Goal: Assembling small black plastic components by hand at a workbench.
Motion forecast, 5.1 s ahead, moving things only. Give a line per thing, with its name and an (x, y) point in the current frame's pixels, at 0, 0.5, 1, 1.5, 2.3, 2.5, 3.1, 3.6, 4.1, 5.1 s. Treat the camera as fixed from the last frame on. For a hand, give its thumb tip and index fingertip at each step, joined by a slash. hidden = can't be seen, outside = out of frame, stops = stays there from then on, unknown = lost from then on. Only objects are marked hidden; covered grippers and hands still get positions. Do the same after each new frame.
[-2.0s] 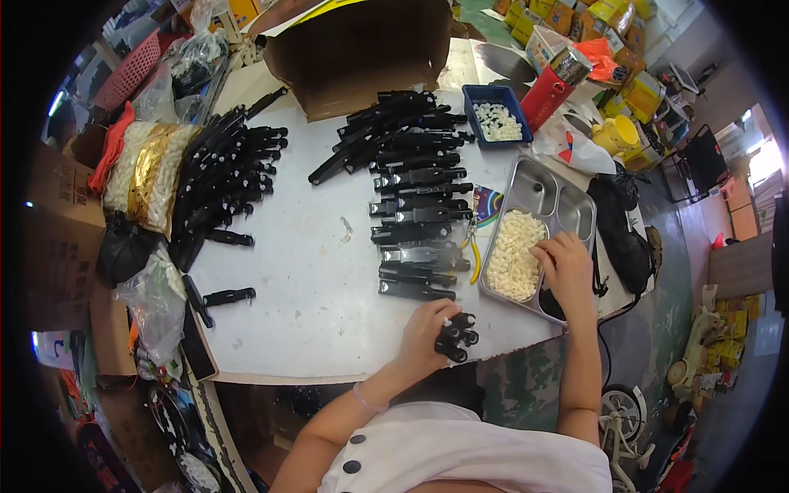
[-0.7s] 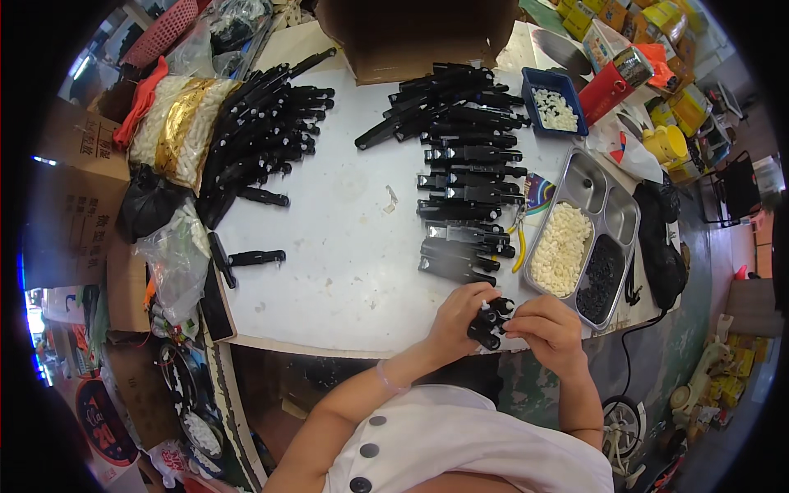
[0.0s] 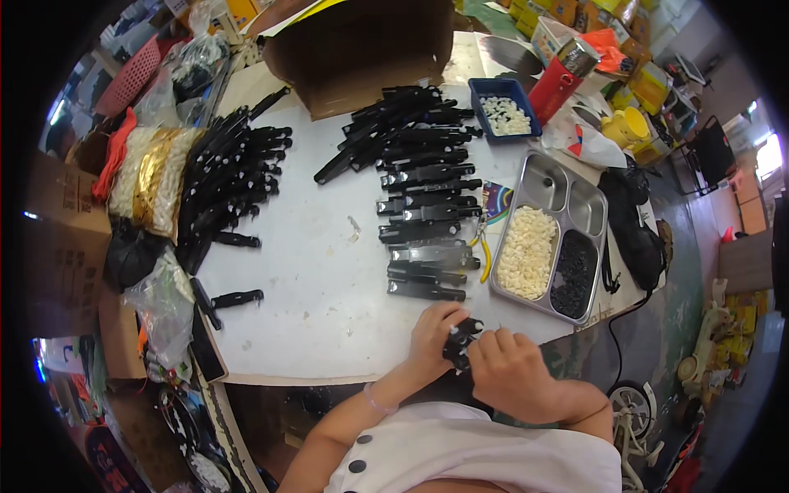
bundle of black plastic parts: (462, 343) (456, 329) (463, 328) (462, 329) (450, 332) (461, 327) (465, 327) (465, 326) (465, 322) (449, 223)
left hand: (462, 345)/(464, 310) (457, 334)/(457, 301) (469, 333)/(460, 300) (464, 334)/(466, 300) (459, 329)/(451, 297) (465, 334)/(457, 299) (461, 336)/(462, 299) (484, 351)/(460, 298) (474, 338)/(462, 296) (440, 232)/(441, 192)
right hand: (489, 369)/(488, 359) (524, 260)/(530, 254) (475, 332)/(475, 322) (463, 335)/(466, 322) (467, 334)/(464, 323) (541, 246)/(550, 240) (535, 277)/(534, 274) (473, 357)/(483, 349) (463, 353)/(475, 349) unknown

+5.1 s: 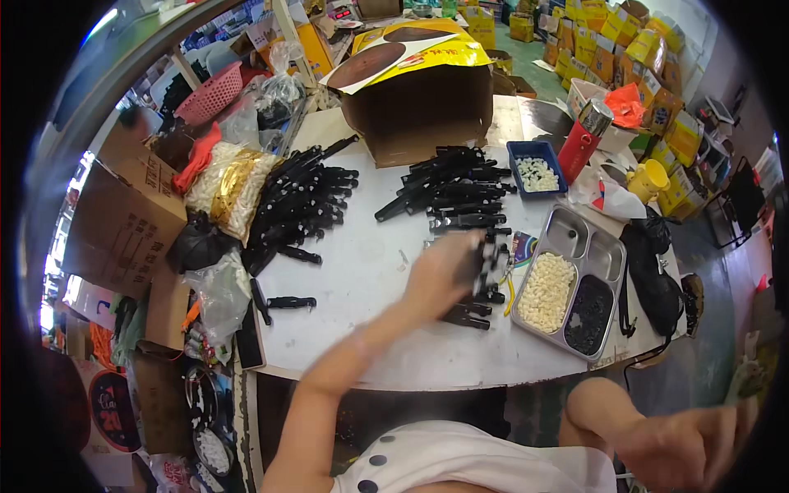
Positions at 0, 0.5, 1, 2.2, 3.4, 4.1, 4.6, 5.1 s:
bundle of black plastic parts: (485, 265) (453, 158) (448, 158) stops
left hand: (476, 269)/(478, 235) (469, 182)/(471, 147) (447, 183)/(433, 148) (469, 202)/(474, 177) (361, 145)/(360, 142) (339, 206)/(347, 192) (327, 274)/(334, 259) (310, 316)/(318, 295)

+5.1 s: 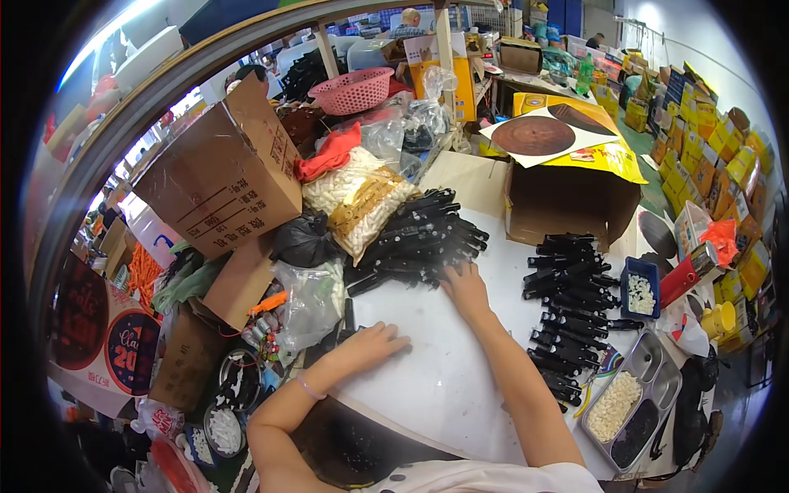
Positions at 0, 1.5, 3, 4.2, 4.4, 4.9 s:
bundle of black plastic parts: hidden (485, 391) (504, 444) (541, 453) (541, 453) (550, 452)
left hand: (392, 354)/(410, 339) (493, 405)/(488, 366) (517, 456)/(524, 427) (542, 459)/(555, 432) (538, 458)/(555, 432) (545, 458)/(561, 432)
right hand: (443, 285)/(448, 270) (499, 395)/(496, 376) (627, 438)/(631, 436) (573, 441)/(576, 432) (579, 443)/(579, 432) (589, 453)/(581, 442)

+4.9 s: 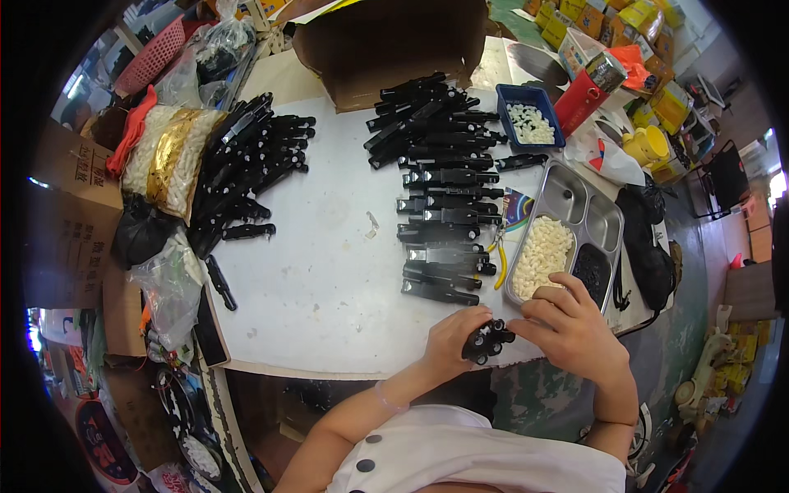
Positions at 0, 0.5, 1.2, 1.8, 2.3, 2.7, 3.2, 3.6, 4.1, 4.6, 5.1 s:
bundle of black plastic parts: (488, 340) (485, 343) (470, 346) (480, 344) (480, 345) (481, 340) (487, 340) (482, 345) (473, 346) stops
right hand: (532, 337)/(514, 327) (582, 298)/(579, 288) (572, 303)/(579, 298) (578, 291)/(583, 284) (498, 338)/(489, 329) (507, 347)/(491, 336) (517, 337)/(500, 337) (588, 297)/(591, 292) (571, 300)/(576, 294) stops

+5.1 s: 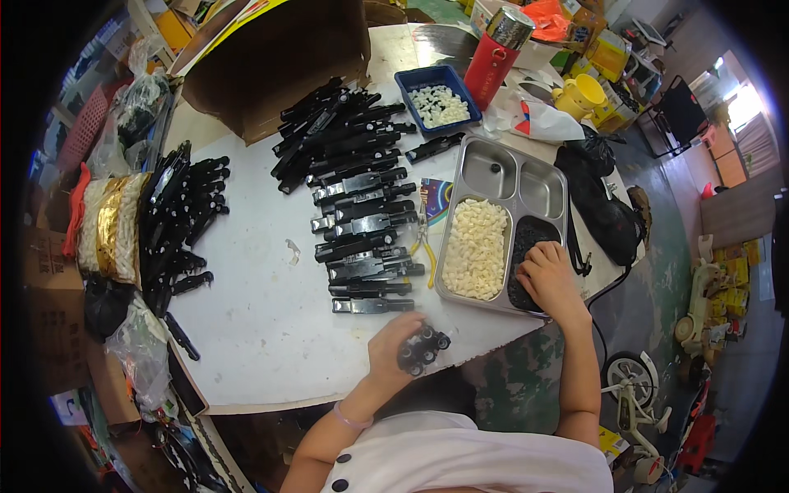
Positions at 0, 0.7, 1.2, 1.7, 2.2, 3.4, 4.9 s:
bundle of black plastic parts: (423, 349) (431, 343) (439, 341) (438, 343) (424, 351) (433, 346) (425, 349)
right hand: (521, 277)/(525, 270) (454, 349)/(443, 339) (474, 355)/(455, 352) (535, 295)/(532, 287) (529, 284)/(533, 277) (480, 329)/(480, 322) (534, 282)/(537, 275)

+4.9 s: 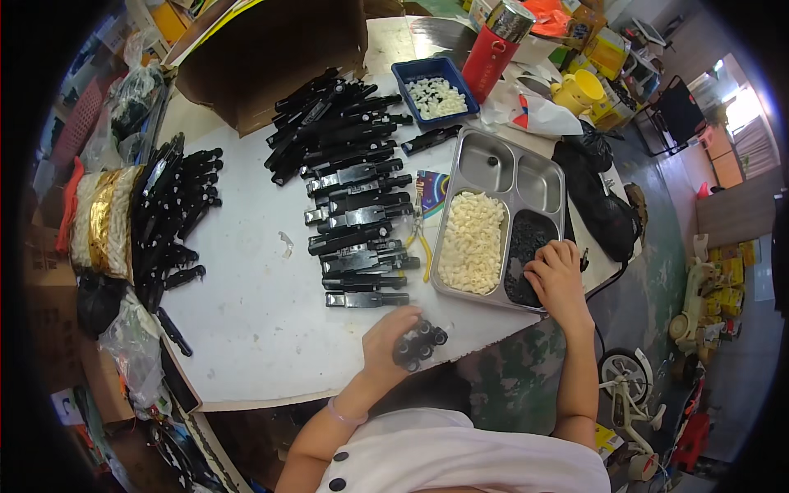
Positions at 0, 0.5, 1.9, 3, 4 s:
bundle of black plastic parts: (419, 344) (418, 345) (424, 331) (431, 335) (437, 331)
left hand: (428, 343)/(413, 315) (427, 344)/(413, 316) (444, 344)/(424, 307) (431, 347)/(424, 312) (445, 341)/(426, 309)
right hand: (530, 276)/(533, 269) (528, 274)/(530, 270) (436, 358)/(424, 349) (484, 275)/(488, 268) (447, 367)/(447, 356)

